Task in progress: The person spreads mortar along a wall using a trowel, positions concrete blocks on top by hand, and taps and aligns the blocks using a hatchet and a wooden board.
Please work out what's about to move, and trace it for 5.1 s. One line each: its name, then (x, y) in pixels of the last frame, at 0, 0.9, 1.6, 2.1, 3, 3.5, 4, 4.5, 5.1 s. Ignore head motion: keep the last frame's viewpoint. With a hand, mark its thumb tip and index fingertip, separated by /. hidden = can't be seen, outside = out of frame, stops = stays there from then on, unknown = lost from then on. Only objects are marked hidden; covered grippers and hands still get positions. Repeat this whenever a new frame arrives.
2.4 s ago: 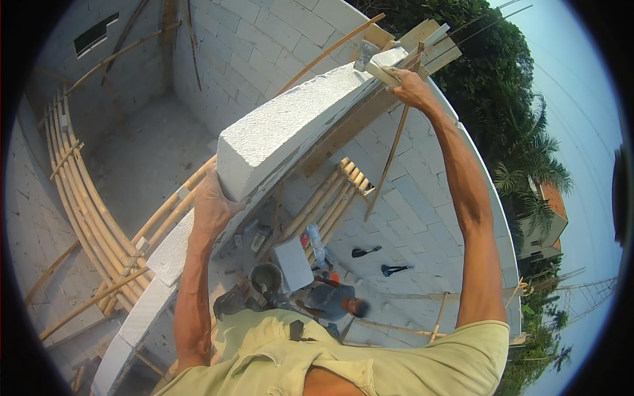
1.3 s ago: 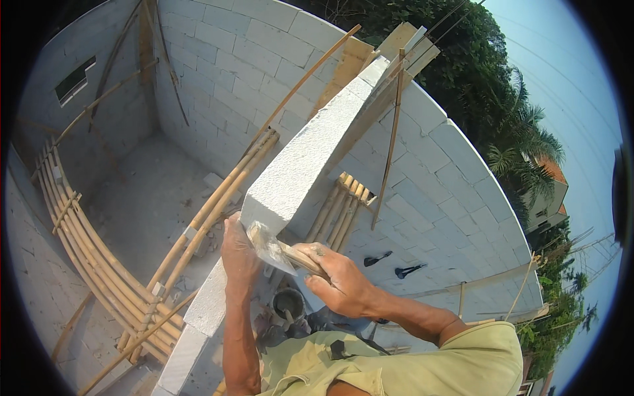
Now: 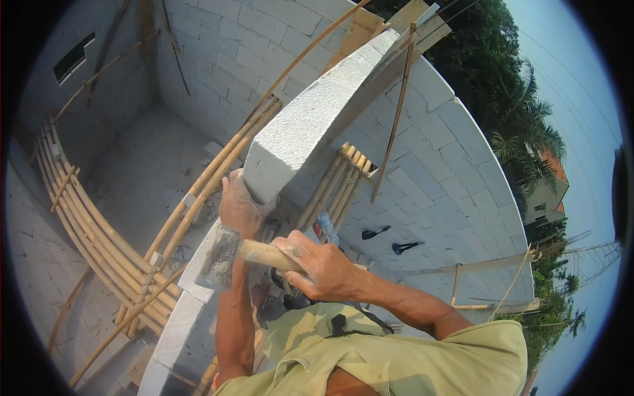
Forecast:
hatchet with wooden handle: (253, 254) (267, 235) (333, 148) (367, 135) (337, 286) (314, 286) (365, 291) (398, 269) (439, 141)
left hand: (272, 191)/(254, 170) (264, 195)/(246, 178) (264, 195)/(234, 170) (275, 190)/(237, 153) (271, 186)/(231, 162) (214, 199)/(179, 179) (200, 183)/(175, 166) (251, 194)/(205, 171) (381, 105)/(375, 100)
right hand: (288, 266)/(280, 235) (301, 256)/(296, 218) (342, 160)/(325, 137) (358, 141)/(346, 127) (322, 275)/(321, 277) (309, 289)/(310, 291) (360, 296)/(361, 296) (389, 278)/(392, 277) (433, 137)/(430, 135)

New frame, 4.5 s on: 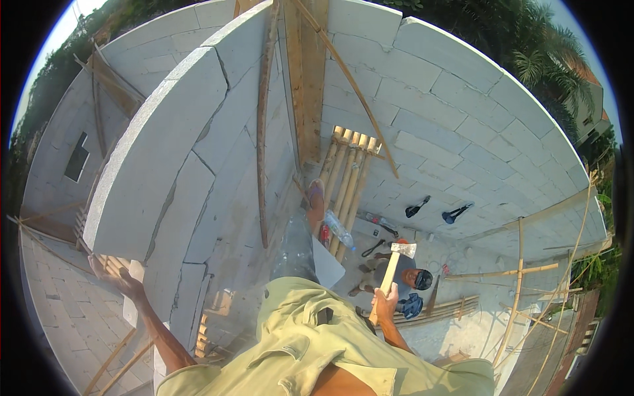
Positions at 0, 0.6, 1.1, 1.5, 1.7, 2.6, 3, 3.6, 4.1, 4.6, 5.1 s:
hatchet with wooden handle: (390, 272) (389, 79) (366, 53) (314, 23) (301, 36) (294, 49) (293, 44) stops
left hand: (119, 262)/(92, 257) (284, 79)/(279, 78) (279, 47)/(279, 50) (268, 50)/(269, 54) (268, 51)/(268, 56) (268, 50)/(267, 51) (267, 43)/(266, 44) (244, 92)/(236, 87) (240, 91)/(237, 90) (236, 93)/(234, 98) (231, 91)/(234, 93)
right hand: (377, 287)/(384, 283) (378, 78)/(373, 79) (354, 49)/(348, 51) (304, 23)/(299, 27) (286, 36)/(283, 40) (274, 46)/(276, 49) (279, 39)/(275, 42) (274, 35)/(276, 38) stops

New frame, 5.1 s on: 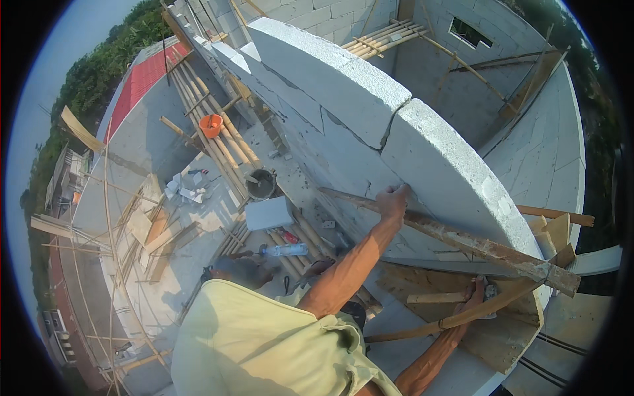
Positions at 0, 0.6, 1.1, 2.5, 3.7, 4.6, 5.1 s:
hatchet with wooden handle: (456, 297) (450, 290) (453, 295) (465, 295) (393, 270) (365, 238) (314, 203)
left hand: (406, 184)/(404, 187) (419, 196)/(422, 198) (438, 230)/(429, 219) (453, 276)/(454, 275) (260, 271)/(261, 274) (281, 327)/(285, 326) (246, 312)/(250, 312)
right hand: (480, 275)/(478, 277) (473, 266)/(474, 269) (476, 280)/(474, 270) (491, 270)/(487, 268) (371, 254)/(375, 267) (354, 245)/(362, 241) (334, 232)/(339, 229)

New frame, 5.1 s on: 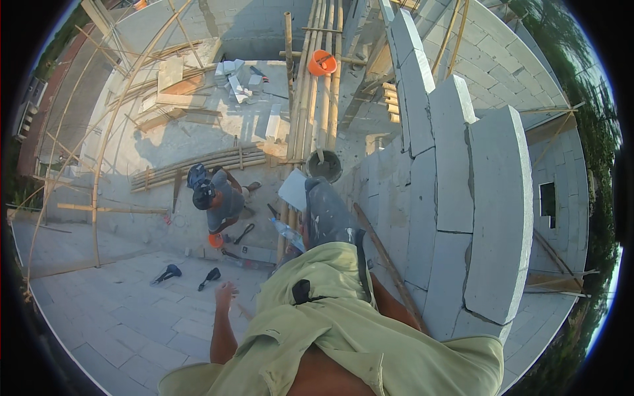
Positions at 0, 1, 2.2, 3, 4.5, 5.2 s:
hatchet with wooden handle: (368, 245) (347, 123) (526, 146) hidden hidden hidden
dark mortar bucket: (324, 165) (324, 165) (324, 165) (324, 165) (352, 114) (363, 47)
mortar trowel: (321, 156) (321, 156) (321, 156) (321, 156) (337, 107) (417, 89)
left hand: (231, 280)/(233, 280) (259, 79)/(258, 82) (358, 42)/(356, 44) (334, 34)/(332, 36) (352, 107)/(353, 105) (361, 39)/(361, 40)
right hand: (359, 279)/(362, 278) (342, 121)/(343, 125) (535, 140)/(534, 151) (349, 118)/(345, 122) (329, 103)/(328, 108) (398, 80)/(402, 88)

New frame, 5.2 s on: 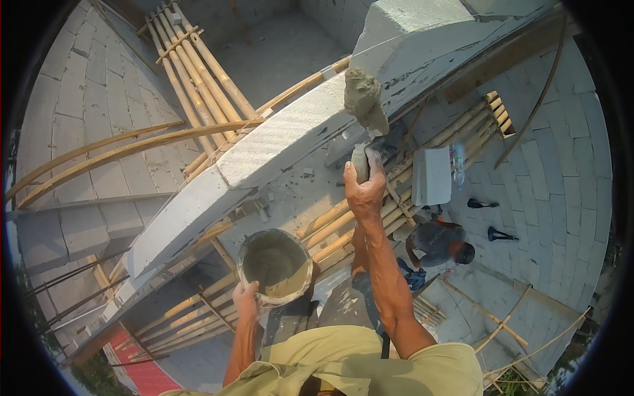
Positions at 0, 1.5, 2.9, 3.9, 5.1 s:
dark mortar bucket: (274, 265) (262, 288) (240, 304) (248, 302) (244, 310)
mortar trowel: (366, 121) (290, 294) (344, 127) (360, 125) (260, 158)
left hand: (257, 279)/(256, 278) (268, 295)/(259, 302) (223, 306)/(224, 314) (229, 303)/(229, 309) (232, 313)/(232, 318)
right hand: (351, 165)/(361, 149) (293, 306)/(303, 300) (352, 153)/(362, 159) (366, 124)/(354, 139) (286, 191)/(284, 176)

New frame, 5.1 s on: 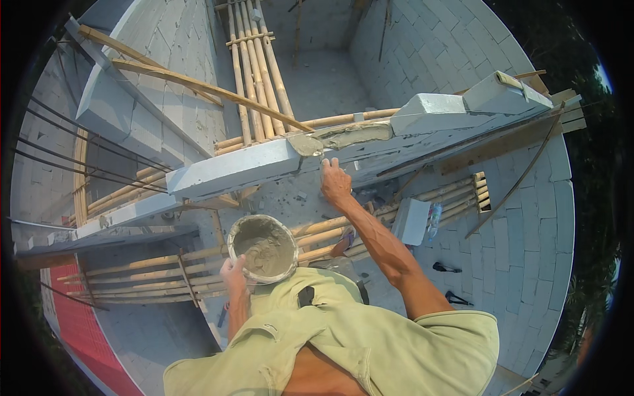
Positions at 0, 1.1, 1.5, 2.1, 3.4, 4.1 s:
dark mortar bucket: (263, 248) (279, 222) (258, 243) (259, 244) (255, 238) (250, 252)
mortar trowel: (314, 149) (289, 239) (319, 146) (325, 167) (292, 157) (284, 173)
left hand: (242, 255)/(239, 260) (257, 229)/(251, 242) (239, 247)/(236, 258) (237, 249)/(233, 260) (232, 246)/(233, 252) (228, 260)/(228, 270)
right hand: (326, 175)/(327, 165) (311, 244)/(310, 251) (338, 159)/(341, 149) (330, 179)/(330, 186) (313, 166)/(313, 157) (291, 174)/(283, 184)

